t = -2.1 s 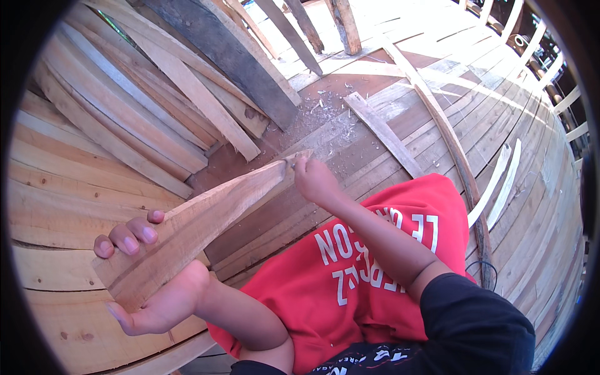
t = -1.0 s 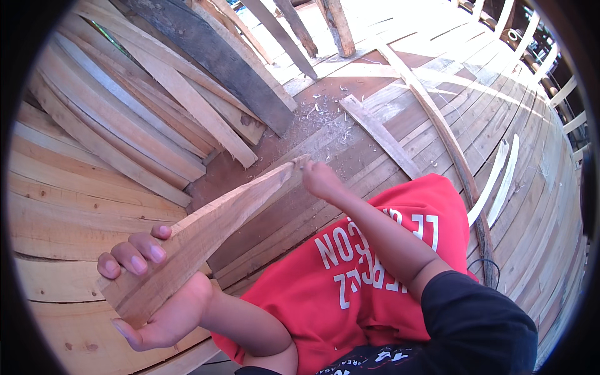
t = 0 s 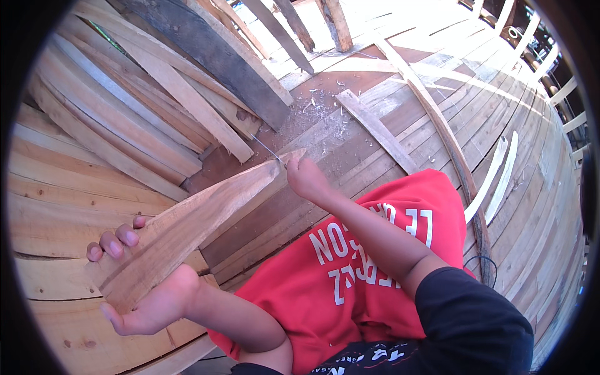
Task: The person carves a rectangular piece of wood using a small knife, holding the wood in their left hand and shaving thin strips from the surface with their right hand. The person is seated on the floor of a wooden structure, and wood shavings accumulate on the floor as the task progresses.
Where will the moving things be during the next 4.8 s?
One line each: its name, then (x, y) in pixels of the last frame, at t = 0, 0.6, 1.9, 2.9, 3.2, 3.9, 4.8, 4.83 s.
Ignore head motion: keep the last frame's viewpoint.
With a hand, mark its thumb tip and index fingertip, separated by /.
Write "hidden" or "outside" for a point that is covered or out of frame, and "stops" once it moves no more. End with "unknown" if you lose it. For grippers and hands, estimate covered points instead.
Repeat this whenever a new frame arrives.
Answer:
tapered piece of wood: (195, 221) (197, 218) (206, 229) (197, 212) (206, 211) (198, 219) (189, 229) (191, 230)
small knife: (278, 158) (292, 160) (251, 196) (289, 161) (296, 159) (288, 173) (257, 186) (267, 180)
left hand: (102, 310)/(98, 252) (102, 314)/(98, 256) (108, 300)/(136, 292) (102, 271)/(92, 266) (124, 254)/(99, 272) (112, 262)/(92, 273) (116, 267)/(90, 279) (116, 267)/(90, 279)
right hand: (294, 156)/(297, 175) (298, 158)/(300, 172) (281, 182)/(289, 199) (297, 162)/(301, 177) (301, 159)/(305, 175) (291, 173)/(297, 187) (285, 174)/(291, 188) (291, 170)/(297, 184)

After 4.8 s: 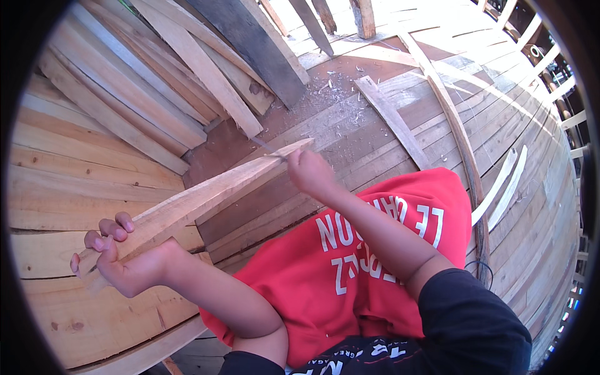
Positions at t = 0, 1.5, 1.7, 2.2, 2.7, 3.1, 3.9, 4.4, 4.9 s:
small knife: (279, 156) (283, 158) (305, 145) (312, 144) (304, 146) (307, 148) (308, 145) (284, 154) (299, 147)
left hand: (106, 239)/(76, 252) (105, 238)/(79, 251) (105, 233)/(78, 247) (108, 235)/(80, 248) (108, 245)/(78, 250) (100, 227)/(86, 245) stops
right hand: (307, 147)/(310, 164) (300, 150)/(307, 164) (315, 142)/(321, 157) (320, 145)/(324, 153) (314, 146)/(322, 158) (301, 151)/(311, 163) (306, 149)/(315, 158) (295, 153)/(304, 164) (311, 147)/(319, 158)

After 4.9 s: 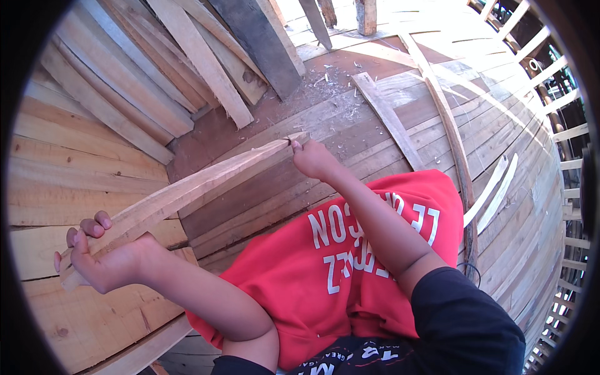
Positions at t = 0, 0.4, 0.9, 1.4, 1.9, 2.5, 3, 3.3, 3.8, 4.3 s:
small knife: (290, 142) (293, 141) (270, 150) (299, 139) (265, 152) (273, 147) (298, 138) (292, 141) (313, 138) (260, 145)
right hand: (302, 142)/(310, 153) (293, 141)/(301, 161) (274, 152)/(286, 168) (294, 145)/(304, 161) (269, 154)/(280, 169) (279, 149)/(290, 165) (294, 142)/(304, 160) (293, 143)/(302, 156) (307, 142)/(318, 154) (274, 147)/(285, 167)

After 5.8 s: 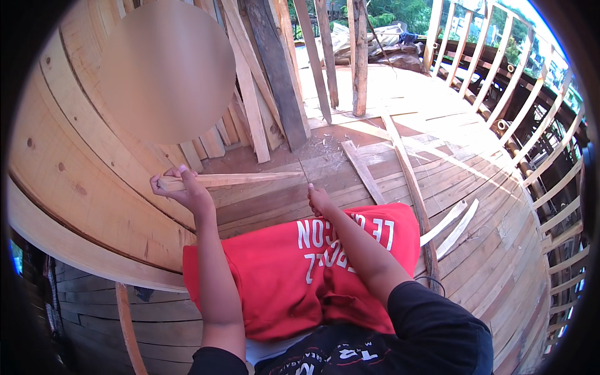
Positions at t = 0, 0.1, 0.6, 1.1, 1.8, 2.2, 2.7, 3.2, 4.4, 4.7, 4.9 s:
tapered piece of wood: (225, 179) (227, 177) (225, 178) (247, 161) (283, 160) (283, 159) (287, 159) (283, 161) stops
small knife: (307, 179) (313, 179) (314, 183) (326, 174) (309, 165) (306, 170) (292, 178) (297, 169) (291, 173) (296, 174) (313, 166)
left hand: (186, 168)/(165, 171) (183, 167)/(165, 167) (162, 170)/(165, 160) (183, 163)/(190, 161) (231, 158)/(239, 158) (230, 157)/(238, 167) (226, 161)/(234, 170) (220, 163)/(229, 171) (219, 159)/(228, 168) (213, 162)/(222, 170) (211, 164)/(219, 171)
right hand: (312, 183)/(312, 198) (315, 183)/(314, 198) (315, 187)/(316, 202) (327, 179)/(322, 193) (316, 169)/(310, 182) (319, 166)/(317, 187) (311, 172)/(311, 189) (302, 172)/(309, 187) (310, 167)/(310, 188) (312, 173)/(311, 189) (322, 167)/(319, 182)

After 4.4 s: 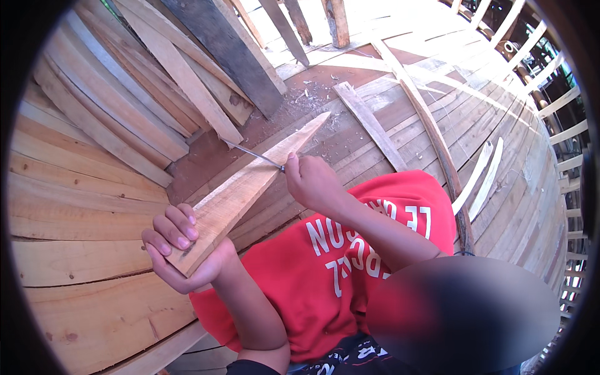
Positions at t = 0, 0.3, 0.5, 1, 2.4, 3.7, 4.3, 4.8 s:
tapered piece of wood: (246, 187) (246, 183) (249, 178) (243, 184) (232, 185) (224, 190) stops
small knife: (273, 164) (280, 160) (301, 143) (279, 157) (290, 148) (284, 154) (283, 154) (294, 142)
left hand: (150, 243)/(169, 249) (148, 242)/(164, 247) (149, 238)/(164, 243) (148, 241)/(163, 247) (151, 231)/(166, 239) stops
right hand: (297, 150)/(305, 175) (301, 154)/(306, 173) (314, 142)/(315, 161) (305, 146)/(308, 165) (305, 144)/(310, 165) (304, 141)/(309, 160) (298, 146)/(303, 166) (311, 136)/(316, 157)

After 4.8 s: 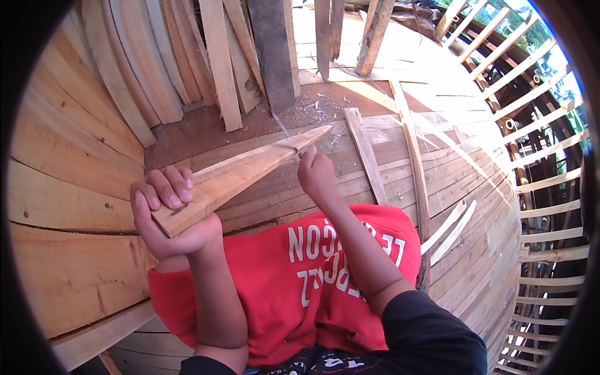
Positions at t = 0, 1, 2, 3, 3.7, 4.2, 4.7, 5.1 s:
tapered piece of wood: (237, 173) (238, 175) (248, 173) (243, 171) (240, 173) (233, 172) (237, 170) (221, 189)
small knife: (295, 147) (287, 156) (296, 150) (307, 148) (306, 148) (278, 163) (312, 141) (283, 152)
right hand: (315, 148)/(311, 168) (305, 153)/(303, 175) (308, 149)/(304, 172) (317, 146)/(313, 165) (314, 145)/(310, 167) (291, 158)/(287, 178) (307, 147)/(311, 164) (288, 158)/(296, 175)

